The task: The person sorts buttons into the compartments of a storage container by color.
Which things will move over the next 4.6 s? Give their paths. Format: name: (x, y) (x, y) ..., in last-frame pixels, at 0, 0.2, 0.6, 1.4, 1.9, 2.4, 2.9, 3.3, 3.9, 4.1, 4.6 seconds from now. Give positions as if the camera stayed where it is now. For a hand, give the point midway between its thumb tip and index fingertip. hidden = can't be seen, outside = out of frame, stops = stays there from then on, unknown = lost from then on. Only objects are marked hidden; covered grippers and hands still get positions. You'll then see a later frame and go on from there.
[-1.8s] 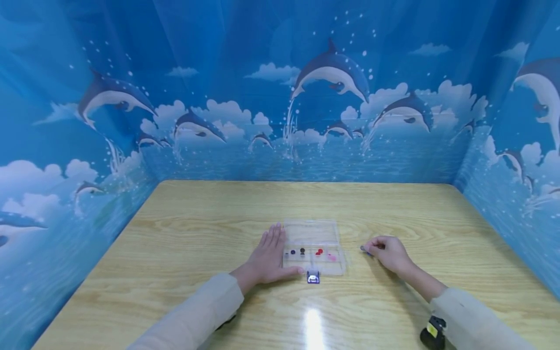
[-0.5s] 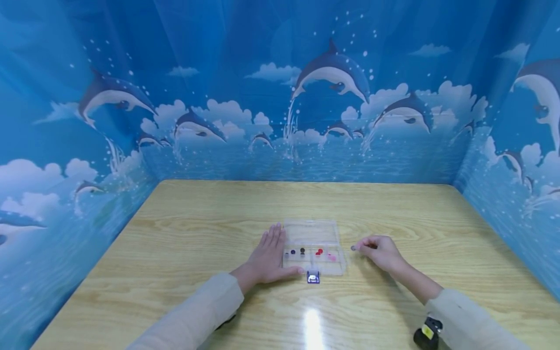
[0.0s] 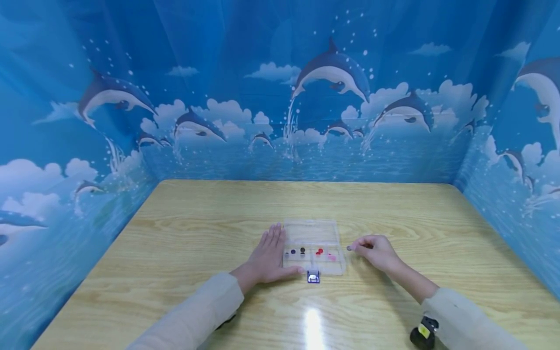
gray button: (349, 248) (347, 249) (342, 251) (334, 256) (332, 258) (332, 260) (330, 263) stops
right hand: (352, 249) (350, 249) (346, 253) (337, 257) (336, 258) (334, 260) (333, 261) (334, 259) (339, 252) (340, 249) (345, 247)

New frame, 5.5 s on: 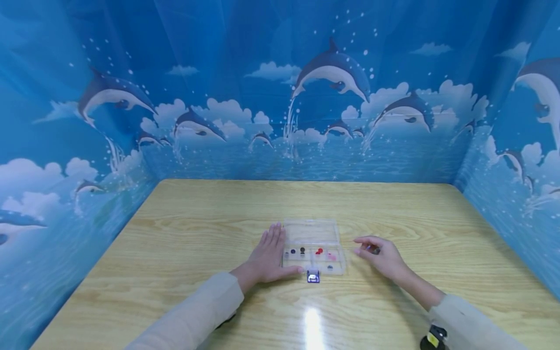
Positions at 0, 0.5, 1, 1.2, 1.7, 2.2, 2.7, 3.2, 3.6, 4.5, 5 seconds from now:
right hand: (354, 246) (358, 246) (363, 243) (366, 242) (372, 238) (375, 238) (378, 239) (378, 242) (377, 247) stops

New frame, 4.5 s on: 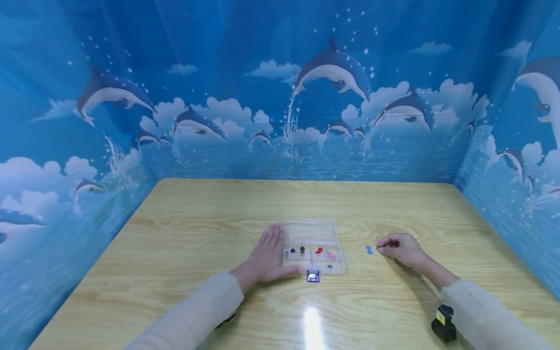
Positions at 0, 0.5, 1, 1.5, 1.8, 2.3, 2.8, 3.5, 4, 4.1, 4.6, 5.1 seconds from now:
gray button: (378, 249) (379, 249) (378, 249) (379, 249) (380, 249) (380, 247) (379, 248) (372, 246) (369, 245) (367, 245) (362, 245) (357, 246)
right hand: (378, 250) (379, 249) (380, 249) (381, 248) (383, 247) (383, 246) (381, 246) (376, 246) (372, 244) (371, 245) (364, 245) (360, 246)

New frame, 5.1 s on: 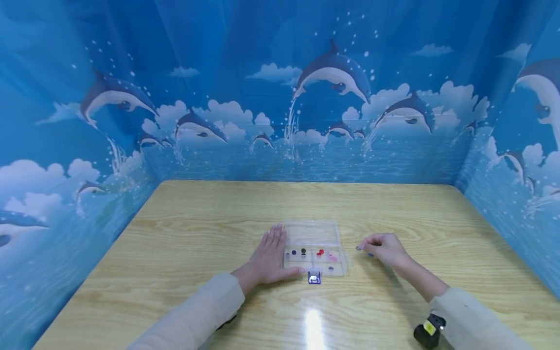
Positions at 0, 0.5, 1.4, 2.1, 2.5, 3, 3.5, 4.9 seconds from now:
gray button: (358, 248) (349, 249) (337, 256) (332, 260) (328, 261) (326, 265) (325, 268) (323, 269)
right hand: (361, 248) (351, 249) (340, 257) (333, 259) (331, 261) (328, 264) (326, 266) (342, 250)

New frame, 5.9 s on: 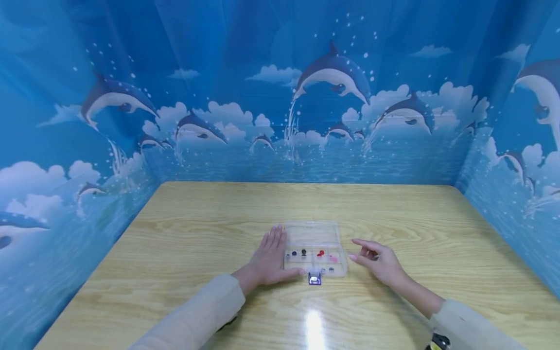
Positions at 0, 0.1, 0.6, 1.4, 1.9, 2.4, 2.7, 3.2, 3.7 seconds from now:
right hand: (353, 248) (354, 248) (362, 249) (375, 253) (374, 256) stops

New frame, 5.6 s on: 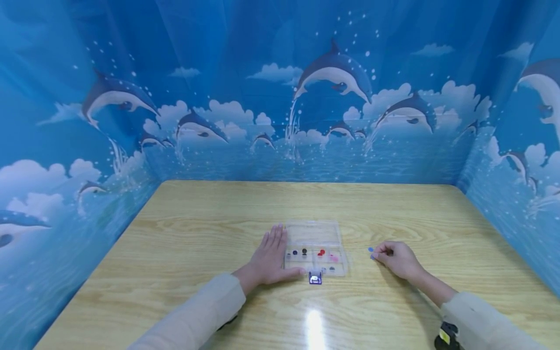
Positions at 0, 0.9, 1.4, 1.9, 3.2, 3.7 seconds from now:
blue button: (372, 256) (363, 256) (359, 251) (352, 248) (324, 247) (316, 251)
right hand: (374, 257) (365, 256) (361, 252) (353, 249) (326, 247) (317, 251)

